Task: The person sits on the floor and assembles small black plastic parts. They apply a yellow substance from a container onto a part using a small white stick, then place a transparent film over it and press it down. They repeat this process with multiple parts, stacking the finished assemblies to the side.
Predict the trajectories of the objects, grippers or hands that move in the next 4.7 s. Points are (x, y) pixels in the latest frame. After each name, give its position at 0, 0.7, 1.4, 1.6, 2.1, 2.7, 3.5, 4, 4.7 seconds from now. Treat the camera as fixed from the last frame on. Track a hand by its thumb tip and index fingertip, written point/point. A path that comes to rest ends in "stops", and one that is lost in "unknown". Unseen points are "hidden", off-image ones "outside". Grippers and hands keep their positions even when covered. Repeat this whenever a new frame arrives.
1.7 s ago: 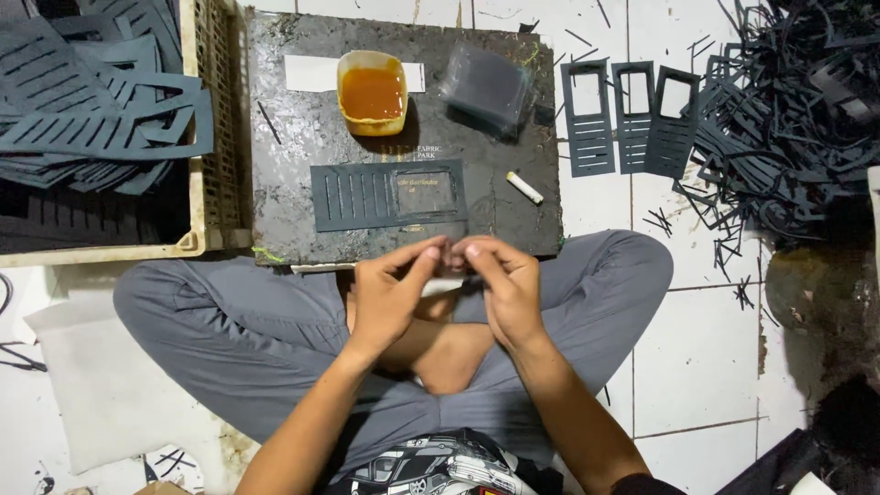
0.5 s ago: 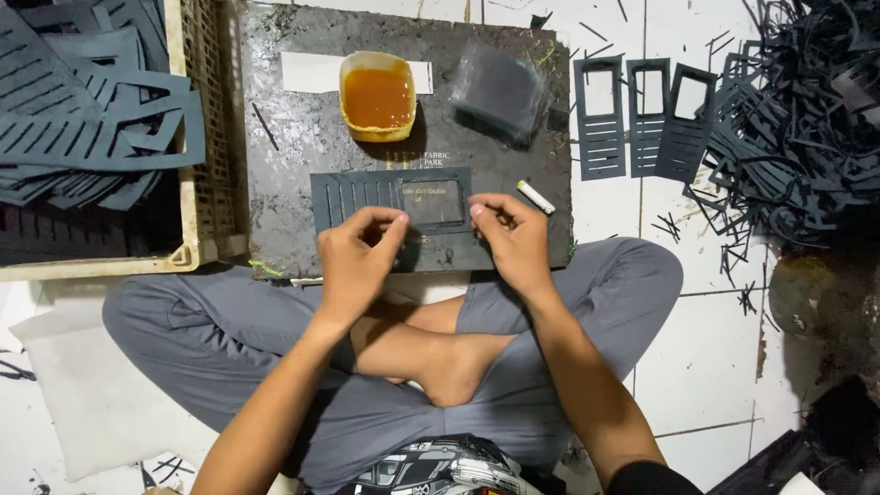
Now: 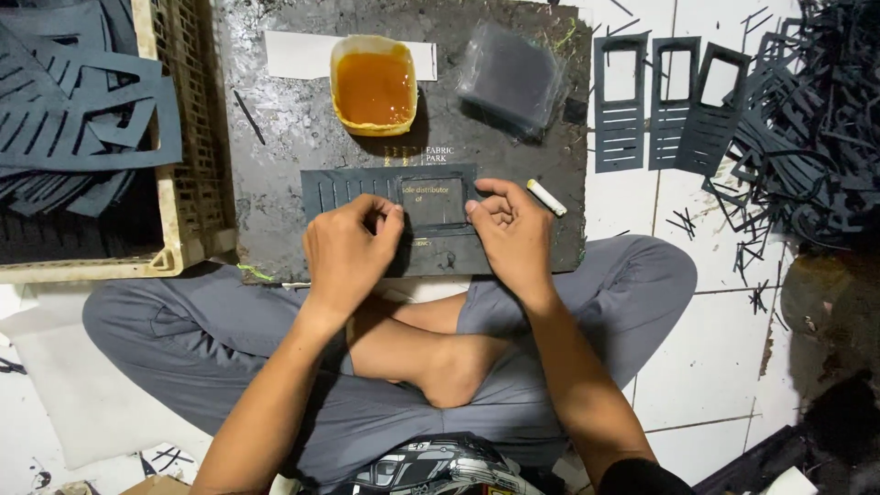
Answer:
left hand: (393, 212)/(388, 222) (394, 215)/(384, 227) (395, 216)/(383, 226) (394, 216)/(383, 227) (399, 216)/(381, 226) (403, 214)/(403, 179) (398, 220)/(396, 177) stops
right hand: (473, 207)/(477, 187) (474, 211)/(476, 193) (472, 208)/(475, 193) (471, 210)/(474, 196) (470, 208)/(465, 204) (483, 212)/(478, 191) (460, 206)/(462, 164) (418, 259)/(408, 217) (458, 242)/(467, 201)

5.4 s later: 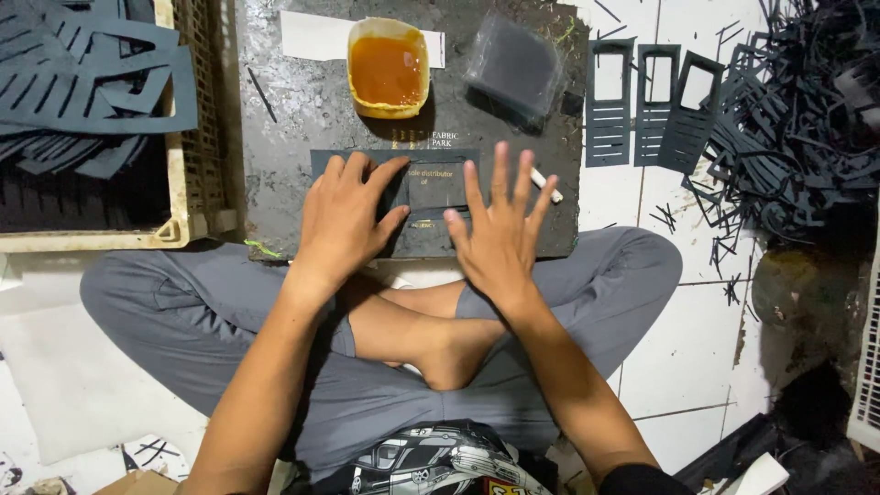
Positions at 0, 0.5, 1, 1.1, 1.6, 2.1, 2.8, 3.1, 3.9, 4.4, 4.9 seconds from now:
left hand: (402, 214)/(403, 163) (401, 210)/(406, 158) (401, 210)/(402, 161) (402, 209)/(403, 160) (402, 209)/(403, 161) (400, 208)/(406, 160) (386, 188)/(384, 142) (398, 158)/(379, 147) (402, 155)/(376, 140) (403, 152)/(376, 137) (396, 153)/(379, 138)
right hand: (450, 210)/(467, 161) (442, 198)/(463, 152) (445, 191)/(443, 157) (460, 192)/(456, 156) (421, 193)/(420, 160) (446, 190)/(437, 163) (411, 199)/(401, 167) (405, 207)/(398, 168) (430, 248)/(425, 214) (476, 244)/(465, 217) (491, 244)/(486, 222)

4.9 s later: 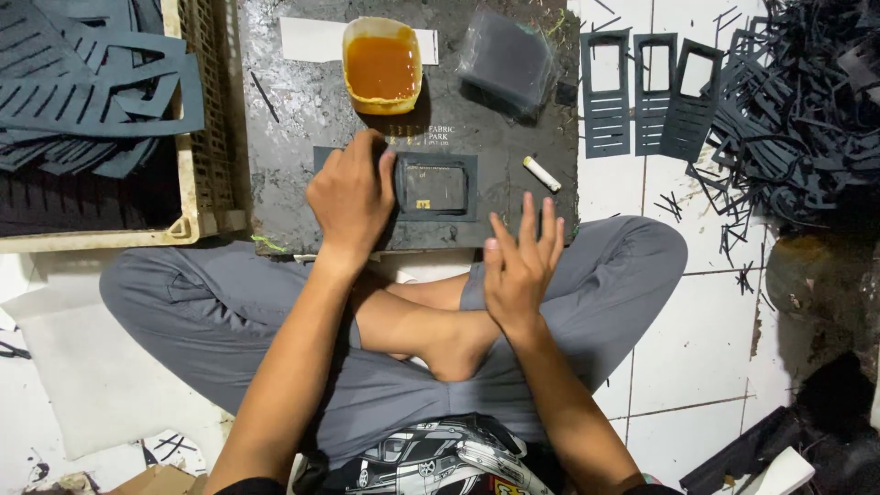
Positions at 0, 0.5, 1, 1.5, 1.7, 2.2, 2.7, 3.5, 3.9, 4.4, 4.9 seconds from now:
dark slotted panel with window: (396, 184) (400, 217) (439, 271) (493, 248) (545, 246) (695, 241) (664, 96) (623, 106) stops
transparent film piece: (436, 187) (440, 218) (465, 251) (506, 217) (556, 223) (703, 219) (679, 49) hidden hidden hidden hidden
dark slotted panel with window: (100, 95) (100, 95) (100, 95) (100, 95) (100, 95) (100, 95) (100, 95) (100, 95) (174, 91) (390, 189) (419, 187)
small white stick: (542, 173) (542, 173) (542, 173) (542, 173) (542, 173) (542, 173) (542, 173) (542, 173) (542, 173) (542, 173) (560, 169)
left hand: (395, 152)/(378, 138) (400, 257)/(402, 209) (396, 276)/(402, 258) (454, 261)/(459, 247) (485, 270)/(495, 249) (620, 315)/(636, 274) (542, 224)/(550, 212) (345, 170)/(354, 161) (270, 121)/(265, 110) (469, 252)/(459, 213) (445, 212)/(441, 168)
right hand: (491, 237)/(487, 216) (458, 248)/(483, 207) (496, 244)/(495, 233) (497, 259)/(499, 226) (541, 262)/(550, 227) (625, 261)/(627, 210) (650, 84)/(645, 61) (557, 215)/(560, 242) (481, 281)/(485, 298) (476, 206)/(466, 192) (555, 189)/(575, 165)

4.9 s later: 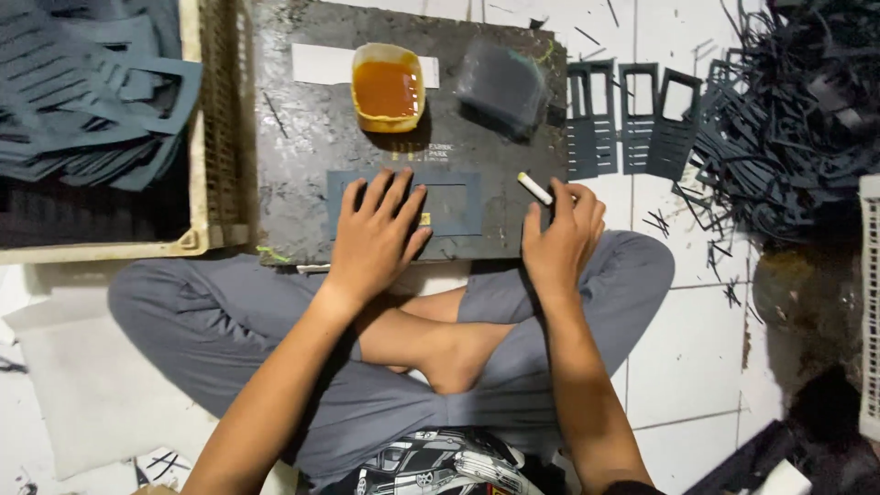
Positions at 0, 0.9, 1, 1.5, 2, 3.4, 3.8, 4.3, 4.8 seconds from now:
small white stick: (535, 188) (379, 76) (373, 74) (388, 69) (408, 115) (480, 182) (482, 202) (484, 213) (480, 213)
left hand: (429, 227)/(425, 187) (418, 220)/(406, 178) (417, 218)/(405, 176) (417, 219)/(402, 174) (418, 216)/(408, 175) stops
right hand: (531, 207)/(548, 184) (395, 88)/(393, 78) (387, 82)/(387, 75) (418, 66)/(413, 66) (431, 115)/(428, 117) (489, 189)/(487, 185) (492, 206)/(489, 203) (495, 217)/(490, 213) (491, 218)/(487, 214)

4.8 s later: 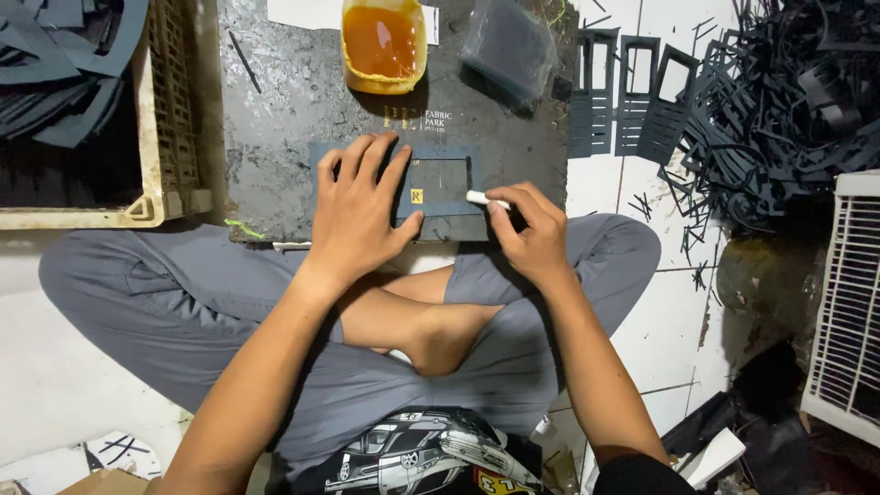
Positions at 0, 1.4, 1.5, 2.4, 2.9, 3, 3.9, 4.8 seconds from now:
small white stick: (490, 199) (420, 212) (446, 201) (404, 41) (426, 32) (445, 48) (445, 155) (422, 187)
left hand: (416, 211)/(409, 150) (395, 218)/(392, 143) (392, 218)/(392, 145) (390, 210)/(385, 146) (393, 209)/(384, 143) (394, 209)/(385, 145) (386, 191)/(390, 145) (386, 189)/(389, 143)
right hand: (492, 202)/(488, 198) (425, 215)/(417, 209) (449, 205)/(447, 196) (409, 44)/(408, 29) (438, 23)/(426, 18) (453, 38)/(449, 38) (457, 156)/(452, 148) (427, 188)/(423, 182)

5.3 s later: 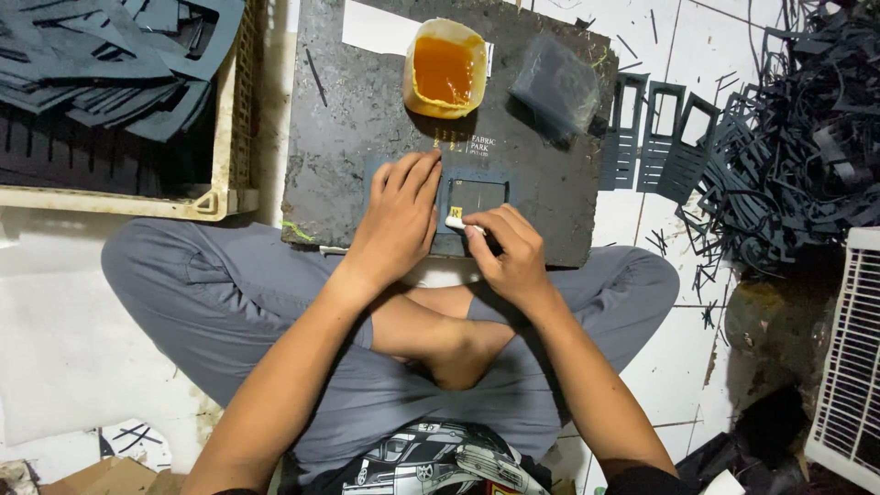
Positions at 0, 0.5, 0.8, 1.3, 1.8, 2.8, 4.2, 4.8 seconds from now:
small white stick: (465, 227) (466, 178) (470, 180) (486, 183) (528, 188) (511, 79) (508, 191) (506, 190)
right hand: (467, 225)/(464, 220) (467, 177)/(465, 171) (472, 178)/(470, 174) (489, 188)/(485, 184) (538, 190)/(531, 183) (523, 76)/(517, 71) (510, 192)/(511, 187) (507, 193)/(509, 188)

